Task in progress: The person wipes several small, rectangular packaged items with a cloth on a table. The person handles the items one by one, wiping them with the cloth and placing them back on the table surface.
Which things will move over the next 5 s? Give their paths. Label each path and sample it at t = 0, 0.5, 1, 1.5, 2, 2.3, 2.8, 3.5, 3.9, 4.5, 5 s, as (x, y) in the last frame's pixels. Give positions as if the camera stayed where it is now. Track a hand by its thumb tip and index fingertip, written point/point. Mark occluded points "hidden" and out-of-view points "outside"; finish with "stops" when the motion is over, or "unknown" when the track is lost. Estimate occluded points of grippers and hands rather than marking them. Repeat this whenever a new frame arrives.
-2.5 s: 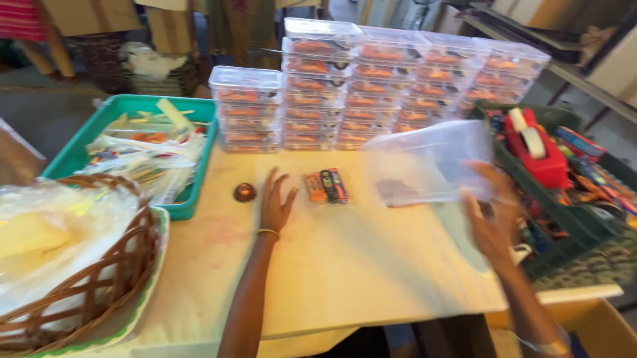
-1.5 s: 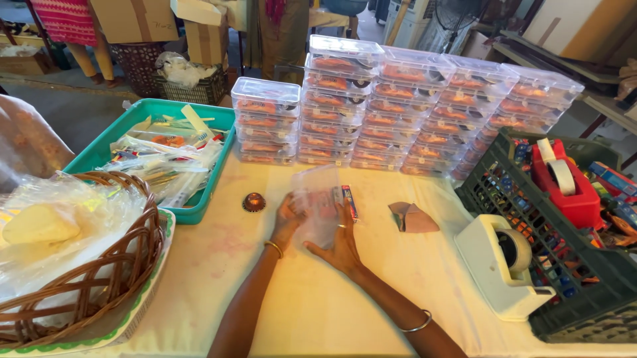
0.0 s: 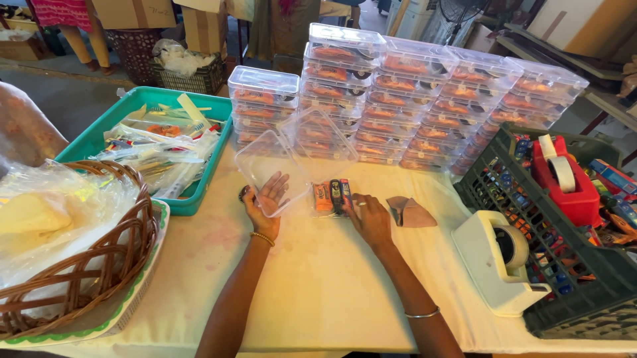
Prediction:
clear plastic hinged box: (279, 167) (287, 174) (298, 179) (296, 179) (300, 181) (299, 187) (308, 202) (333, 209) stops
clear packet of orange and dark toiletries: (331, 197) (334, 198) (349, 202) (348, 202) (349, 202) (365, 200) (388, 180) (354, 193) (335, 207) stops
left hand: (251, 187)/(280, 173) (269, 192)/(277, 176) (290, 202)/(277, 180) (300, 198)/(248, 184) (293, 194)/(281, 183) (300, 222)/(284, 209) (335, 243)/(338, 224) (306, 208)/(297, 197) (298, 202)/(298, 197) (319, 221)/(325, 194) (318, 225)/(322, 198)
right hand: (347, 204)/(359, 208) (347, 222)/(332, 219) (394, 204)/(396, 204) (364, 211)/(374, 216) (364, 213)/(372, 221) (383, 199)/(384, 202) (412, 190)/(415, 195) (383, 196)/(383, 197) (360, 202)/(362, 205) (352, 214)/(351, 216) (346, 217)/(345, 192)

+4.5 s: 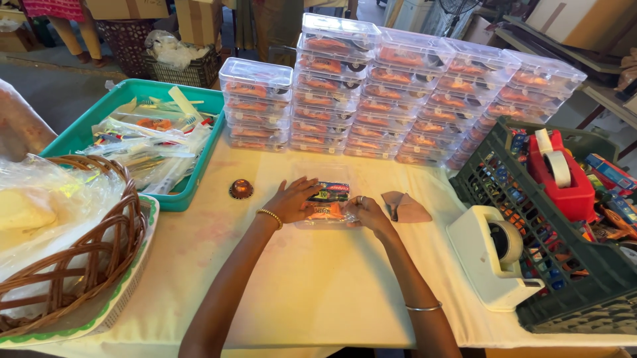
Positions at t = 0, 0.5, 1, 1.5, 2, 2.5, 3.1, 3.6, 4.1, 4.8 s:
clear packet of orange and dark toiletries: (327, 202) (325, 201) (323, 203) (324, 206) (327, 206) (322, 204) (317, 203) (312, 198) (320, 199) (322, 200)
small round copper tin: (241, 189) (241, 189) (241, 189) (241, 189) (241, 189) (241, 189) (263, 183) (336, 192) (342, 203) (349, 202)
left hand: (313, 212)/(319, 185) (312, 216)/(316, 189) (311, 218)/(314, 194) (313, 217)/(312, 196) (309, 205)/(314, 190) (283, 188)/(274, 163) (275, 184)/(261, 166) (321, 216)/(316, 190) (316, 221)/(313, 214) (314, 218)/(312, 208)
right hand: (346, 205)/(345, 207) (340, 208)/(338, 183) (341, 219)/(331, 192) (342, 222)/(330, 193) (336, 224)/(331, 195) (335, 222)/(334, 196) (330, 199)/(334, 183) (321, 203)/(335, 177) (330, 215)/(340, 191) (336, 213)/(342, 201)

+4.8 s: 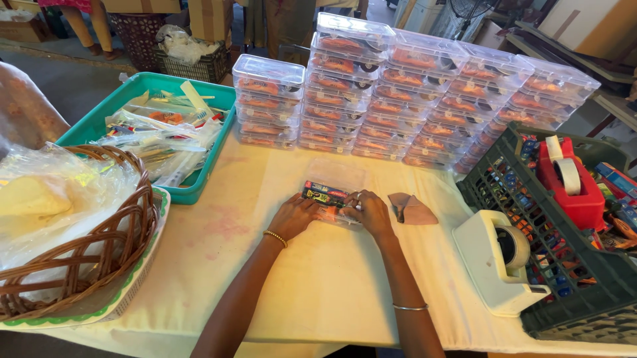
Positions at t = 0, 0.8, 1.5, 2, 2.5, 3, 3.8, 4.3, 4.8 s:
clear plastic hinged box: (332, 199) (327, 194) (329, 193) (332, 197) (329, 197) (328, 197) (327, 198) (329, 197) (325, 188)
clear packet of orange and dark toiletries: (325, 200) (319, 196) (319, 196) (326, 193) (322, 195) (321, 194) (319, 195) (321, 193) (316, 185)
left hand: (318, 217)/(316, 207) (350, 248)/(360, 213) (341, 226)/(356, 211) (332, 206)/(331, 190) (306, 192)/(292, 181) (304, 193)/(292, 182) (291, 185)/(292, 177) (307, 196)/(297, 182) (304, 188)/(288, 169)
right hand: (340, 213)/(346, 202) (361, 191)/(368, 181) (365, 189)/(367, 179) (360, 189)/(358, 183) (355, 195)/(358, 182) (352, 197)/(354, 182) (353, 196)/(347, 192) (362, 188)/(362, 181) (363, 186)/(359, 183)

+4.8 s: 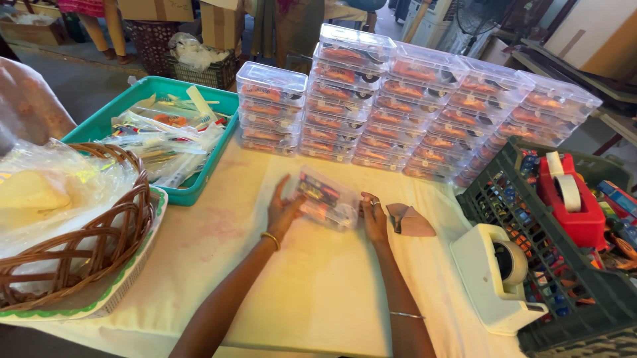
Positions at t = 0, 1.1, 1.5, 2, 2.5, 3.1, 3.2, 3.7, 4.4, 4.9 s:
clear plastic hinged box: (327, 199) (268, 65) (271, 68) (271, 68) hidden hidden hidden hidden hidden hidden
clear packet of orange and dark toiletries: (318, 196) (261, 75) (264, 79) (264, 79) hidden hidden hidden hidden hidden hidden
small round copper tin: (343, 213) (293, 80) (296, 83) (296, 83) hidden hidden hidden hidden hidden hidden
small blue and red toothpaste box: hidden hidden hidden hidden hidden outside outside (630, 235) outside outside
left hand: (306, 198)/(291, 178) (242, 51)/(229, 58) (284, 104)/(267, 89) (345, 223)/(346, 209) (340, 230)/(343, 212) (331, 236)/(333, 219) (329, 239)/(331, 220) (328, 240)/(330, 222) (328, 244)/(331, 226) (328, 248)/(331, 228)
right hand: (366, 198)/(362, 194) (340, 211)/(343, 205) (342, 211)/(345, 204) (424, 181)/(426, 162) outside (631, 263)/outside (632, 262)/outside (621, 260)/outside outside outside

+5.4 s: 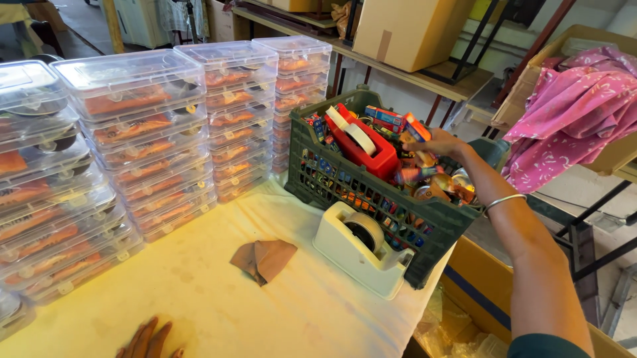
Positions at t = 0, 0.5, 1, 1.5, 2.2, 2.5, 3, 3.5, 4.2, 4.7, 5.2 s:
brown wiping cloth: (263, 260) (263, 260) (263, 260) (263, 260) (263, 260) (263, 260) (263, 260) (263, 260) (263, 260) (263, 260) (217, 255)
small blue and red toothpaste box: (414, 129) (404, 141) (377, 118) (253, 231) stops
small orange packet: (420, 129) (404, 148) (384, 126) (267, 221) stops
small round shiny gold tin: hidden hidden (370, 159) (277, 254) stops
small green bottle: hidden hidden hidden hidden hidden hidden hidden hidden (250, 169) (111, 330) (105, 327)
left hand: (183, 347)/(167, 323) (181, 345)/(163, 323) (179, 339)/(165, 317) (182, 342)/(168, 319) (177, 336)/(164, 313) (179, 333)/(164, 310) (179, 336)/(162, 311) (180, 334)/(165, 308) (149, 340)/(130, 323) (107, 351)/(113, 339) (96, 350)/(102, 342)
right hand: (408, 147)/(415, 151) (413, 166)/(415, 154) (379, 159)/(375, 145) (335, 137)/(334, 136) (416, 164)/(419, 163) (414, 168)/(404, 154) (415, 167)/(416, 168) (417, 164)/(419, 163) (251, 191)/(246, 172) (122, 321)/(127, 293) (226, 258)/(211, 245)

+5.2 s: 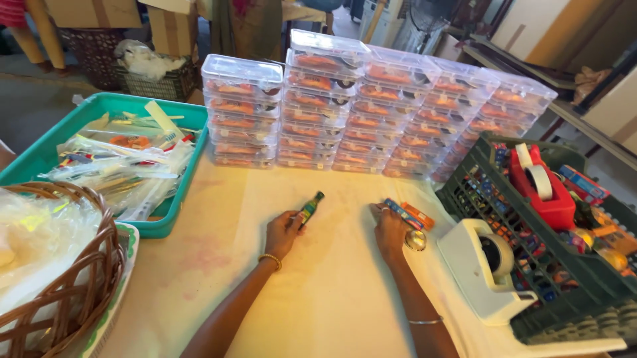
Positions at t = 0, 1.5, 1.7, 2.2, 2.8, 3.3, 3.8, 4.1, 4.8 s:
brown wiping cloth: (383, 212) (320, 223) (342, 210) (332, 215) (316, 229) (304, 225) (340, 207) (322, 219) (336, 215)
small green bottle: (310, 208) (303, 219) (326, 222) (313, 215) (302, 221) (308, 223) (313, 225) (304, 222) (287, 205)
left hand: (302, 216)/(303, 215) (296, 210)/(301, 210) (315, 226)/(318, 212) (308, 219)/(307, 205) (305, 222)/(306, 213) (290, 210)/(291, 211) (299, 215)/(304, 219) (305, 218)/(307, 217) (293, 210)/(294, 201)
right hand: (384, 220)/(379, 206) (318, 233)/(326, 217) (347, 210)/(342, 216) (335, 218)/(336, 218) (310, 237)/(320, 222) (314, 238)/(317, 218) (334, 216)/(337, 219) (322, 230)/(330, 223) (344, 214)/(335, 218)

